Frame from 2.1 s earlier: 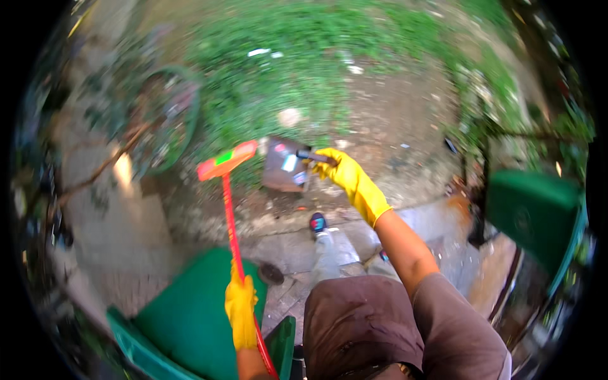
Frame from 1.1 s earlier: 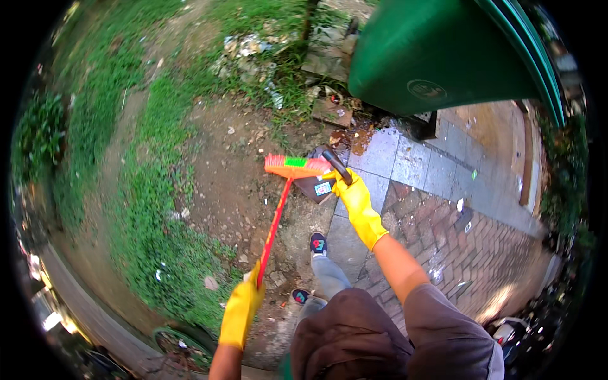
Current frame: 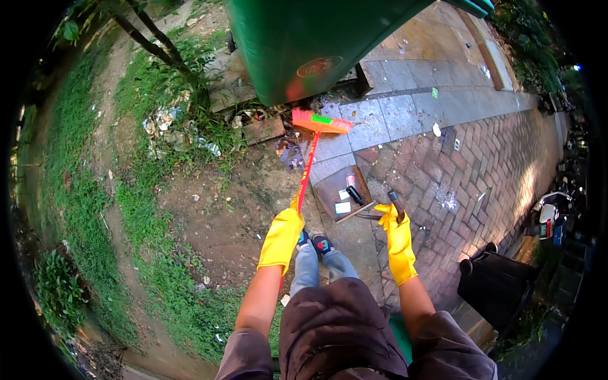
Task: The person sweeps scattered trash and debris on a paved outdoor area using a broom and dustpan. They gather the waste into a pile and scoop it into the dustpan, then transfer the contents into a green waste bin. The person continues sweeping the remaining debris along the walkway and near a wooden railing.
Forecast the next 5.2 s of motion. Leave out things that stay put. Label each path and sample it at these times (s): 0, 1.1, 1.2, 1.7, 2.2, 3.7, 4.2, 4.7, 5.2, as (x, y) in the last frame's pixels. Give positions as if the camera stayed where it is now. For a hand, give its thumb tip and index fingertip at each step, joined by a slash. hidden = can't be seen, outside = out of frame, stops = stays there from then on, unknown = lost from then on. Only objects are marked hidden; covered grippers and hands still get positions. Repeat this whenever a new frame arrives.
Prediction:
red and orange broom: (311, 155) (345, 218) (346, 206) (357, 150) (393, 126) (450, 159) (466, 155) (476, 146) (492, 146)
brown long-handled dustpan: (343, 194) (350, 195) (352, 200) (382, 201) (400, 223) (420, 275) (444, 281) (480, 252) (509, 231)
small black bottle: (354, 195) hidden hidden (367, 212) (384, 236) (389, 277) (411, 287) (453, 261) (487, 240)
white and brown scrap: (436, 129) (436, 129) (436, 129) (436, 129) (436, 129) hidden hidden (472, 79) (466, 73)
small white printed card: (457, 144) (457, 144) (457, 144) (457, 144) (457, 144) (457, 144) (457, 144) (457, 144) (481, 104)
left hand: (301, 221)/(294, 205) (314, 291)/(307, 269) (315, 289)/(309, 267) (313, 208)/(315, 189) (336, 176)/(334, 170) (407, 210)/(401, 207) (434, 202)/(427, 197) (455, 211)/(449, 206) (478, 203)/(472, 204)
right hand: (392, 210)/(384, 208) (371, 209)/(366, 209) (376, 209)/(370, 209) (421, 231)/(416, 223) (440, 278)/(428, 274) (433, 330)/(435, 324) (456, 322)/(457, 317) (497, 296)/(489, 294) (522, 265)/(517, 264)

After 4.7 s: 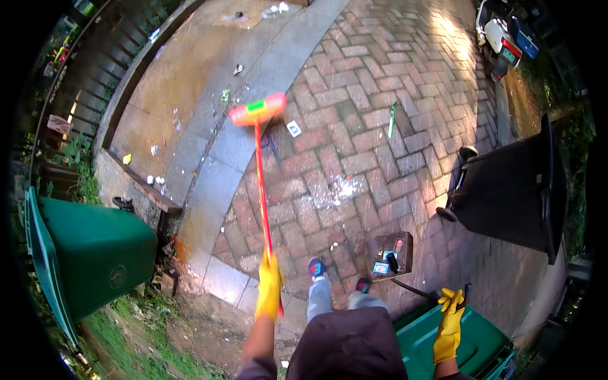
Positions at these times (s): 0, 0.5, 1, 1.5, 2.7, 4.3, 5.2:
red and orange broom: (259, 157) (292, 116) (323, 158) (372, 218) (382, 249) (410, 172) (324, 30)
brown long-handled dustpan: (390, 256) (433, 174) (434, 171) (445, 201) (442, 226) (477, 154) (450, 122)
small black bottle: (392, 261) (439, 179) (439, 174) (450, 203) (448, 226) (478, 160) (451, 125)
white and brown scrap: (238, 68) (254, 54) stops
small white printed card: (294, 128) (281, 66) stops
long green and white wrapper: (391, 121) (391, 121) (391, 121) (391, 121) (391, 121) (391, 121) (327, 58)
left hand: (285, 258)/(283, 253) (327, 208)/(327, 210) (371, 260)/(371, 260) (418, 298)/(414, 297) (453, 299)/(448, 300) (427, 276)/(422, 278) (266, 21)/(254, 25)
right hand: (464, 297)/(450, 297) (502, 200)/(491, 205) (501, 168)/(490, 175) (515, 175)/(503, 180) (498, 194)/(490, 195) (538, 160)/(526, 156) (508, 113)/(501, 117)

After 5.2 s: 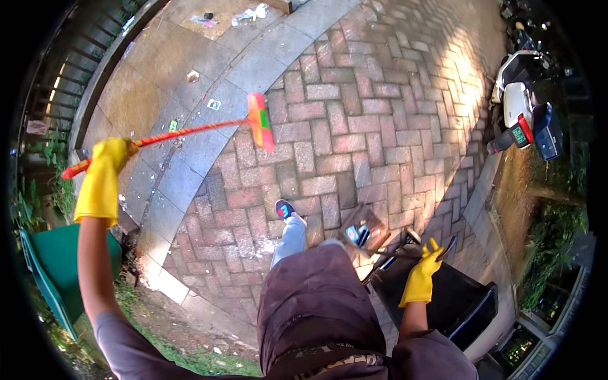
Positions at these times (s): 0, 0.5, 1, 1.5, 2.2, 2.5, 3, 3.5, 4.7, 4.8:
red and orange broom: (214, 125) (254, 100) (238, 46) (306, 215) (342, 177) (346, 100) (306, 25) outside outside outside
brown long-handled dustpan: (365, 231) (376, 120) (379, 51) (366, 74) (364, 74) (361, 38) (380, 12) (397, 13) outside outside
small black bottle: (363, 236) (375, 128) (383, 55) (369, 81) (370, 77) (366, 39) (390, 15) hidden outside outside
long green and white wrapper: (250, 111) (203, 78) (198, 84) stops
long clear plastic wrapper: (201, 20) (201, 20) (201, 20) (201, 20) (201, 20) (201, 20) (201, 20) (201, 20) (169, 1) (164, 18)
black round cap: (208, 15) (208, 15) (208, 15) (208, 15) (208, 15) (208, 15) (208, 15) (208, 15) outside outside
small crumpled white plastic: (261, 10) (261, 10) (261, 10) (261, 10) (261, 10) (261, 10) (261, 10) outside outside outside
crumpled white wrapper: (244, 16) (244, 16) (244, 16) (244, 16) (244, 16) (244, 16) (244, 16) outside (196, 4) (196, 4)
left hand: (135, 152)/(127, 153) (174, 90)/(167, 89) (162, 66)/(145, 80) (434, 255)/(439, 257) (459, 196)/(461, 200) (440, 161)/(441, 170) (385, 69)/(389, 77) (331, 6)/(337, 12) outside outside
right hand: (443, 247)/(434, 242) (462, 153)/(450, 152) (430, 60)/(419, 66) (415, 43)/(409, 53) (406, 20)/(403, 31) (413, 1)/(411, 12) outside/(417, 6) outside outside outside

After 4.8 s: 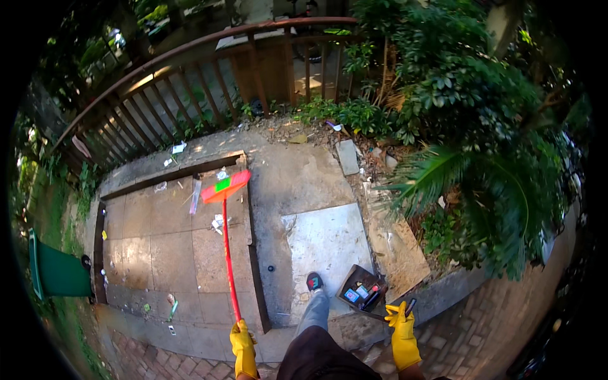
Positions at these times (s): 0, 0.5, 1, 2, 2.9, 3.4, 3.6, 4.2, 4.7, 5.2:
red and orange broom: (226, 228) (270, 182) (304, 188) (298, 255) (292, 212) (275, 139) (284, 132) (222, 116) (212, 122) (213, 123)
brown long-handled dustpan: (362, 289) (352, 209) (361, 142) (288, 128) (280, 147) (290, 117) (291, 111) (249, 107) (238, 99) (241, 96)
small black bottle: (371, 299) (365, 213) (339, 178) (290, 118) (279, 138) (295, 109) (297, 104) (257, 101) (244, 93) (248, 91)
left hand: (241, 320)/(246, 324) (269, 236)/(268, 247) (317, 177)/(320, 189) (336, 262)/(340, 266) (340, 204)/(335, 214) (307, 154)/(301, 161) (306, 148)/(303, 155) (232, 132)/(227, 135) (214, 140)/(210, 143) (215, 142)/(210, 144)
right hand: (405, 302)/(390, 307) (401, 217)/(393, 232) (369, 145)/(364, 163) (311, 123)/(320, 130) (290, 130)/(300, 132) (297, 114)/(306, 125) (297, 112)/(305, 122) (264, 92)/(269, 104) (246, 92)/(249, 101) (248, 92)/(254, 103)

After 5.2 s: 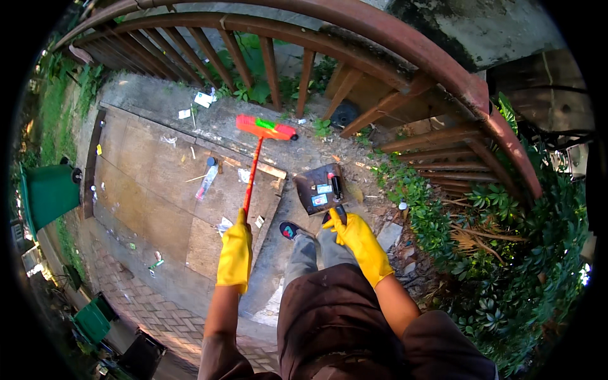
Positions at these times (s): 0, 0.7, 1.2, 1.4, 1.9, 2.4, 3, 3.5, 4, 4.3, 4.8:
red and orange broom: (256, 160) (275, 169) (280, 166) (296, 191) (223, 167) (169, 130) (182, 132) (162, 129) (184, 128) (187, 129) (185, 152)
brown long-handled dustpan: (319, 188) (324, 189) (337, 187) (334, 188) (304, 172) (197, 118) (190, 106) (195, 99) (207, 89) (205, 99) (202, 101)
small black bottle: (336, 186) (341, 186) (353, 184) (350, 183) (322, 167) (204, 104) hidden hidden hidden hidden hidden
small black ball: (295, 137) (308, 150) (322, 164) (321, 165) (318, 167) hidden hidden hidden hidden hidden hidden
flat white carton: (203, 99) (203, 99) (203, 99) (203, 99) (203, 99) (203, 99) (208, 116) (218, 120) stops
white paper scrap: (184, 114) (184, 114) (184, 114) (184, 114) (184, 114) hidden hidden (171, 116) (187, 103) (187, 111) (187, 121)
left hand: (247, 223)/(239, 210) (260, 237)/(256, 217) (260, 240)/(255, 218) (260, 259)/(260, 237) (231, 250)/(220, 235) (170, 165)/(171, 160) (188, 179)/(187, 173) (176, 171)/(171, 165) (194, 192)/(187, 181) (195, 179)/(191, 170) (206, 208)/(196, 198)
right hand: (333, 213)/(330, 228) (337, 212)/(333, 226) (346, 207)/(340, 221) (340, 203)/(336, 218) (329, 206)/(327, 225) (214, 116)/(236, 137) (187, 86)/(203, 99) (193, 101)/(212, 115) (197, 97)/(212, 111) (201, 86)/(214, 100) (198, 81)/(214, 96)

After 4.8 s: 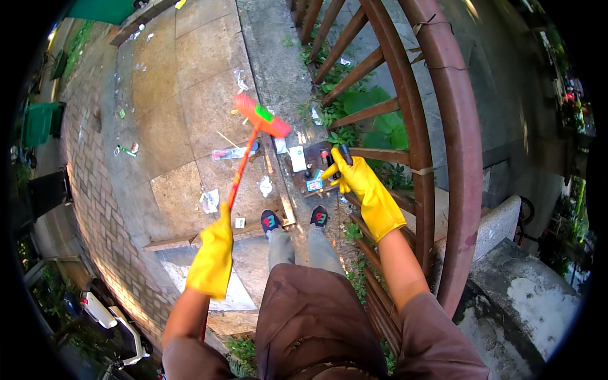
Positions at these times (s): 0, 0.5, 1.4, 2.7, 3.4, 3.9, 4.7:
red and orange broom: (248, 152) (276, 117) (269, 200) (194, 223) (176, 198) (181, 253) (147, 200)
brown long-handled dustpan: (315, 169) (311, 175) (308, 176) (242, 270) (254, 299) (236, 297) (191, 291)
long clear plastic wrapper: (231, 153) (231, 153) (231, 153) (231, 153) (202, 153) (173, 189) (151, 180)
black round cap: (254, 146) (254, 146) (254, 146) (254, 146) (204, 120) (143, 144) hidden
small crumpled white plastic: (265, 186) (265, 186) (265, 186) (265, 186) (199, 121) (214, 90) (214, 90)
crumpled white wrapper: (210, 200) (210, 200) (210, 200) (195, 158) (199, 160) (199, 160) (167, 143)
small white square packet: (239, 222) (239, 222) (239, 222) (178, 139) (182, 139) (182, 139) hidden
flat white carton: (297, 159) (297, 159) hidden (252, 248) (262, 279) (245, 277) (203, 276)
white paper scrap: (280, 145) (290, 153) hidden hidden hidden hidden hidden
left hand: (224, 227)/(222, 205) (248, 177)/(254, 153) (235, 284)/(234, 260) (178, 219)/(184, 216) (135, 215)/(131, 215) (174, 294)/(177, 297) (153, 247)/(159, 249)
right hand: (334, 151)/(328, 176) (322, 173)/(312, 198) (317, 184)/(309, 205) (285, 345)/(275, 336) (276, 350)/(261, 342) (259, 352)/(250, 346) (225, 357)/(220, 347)

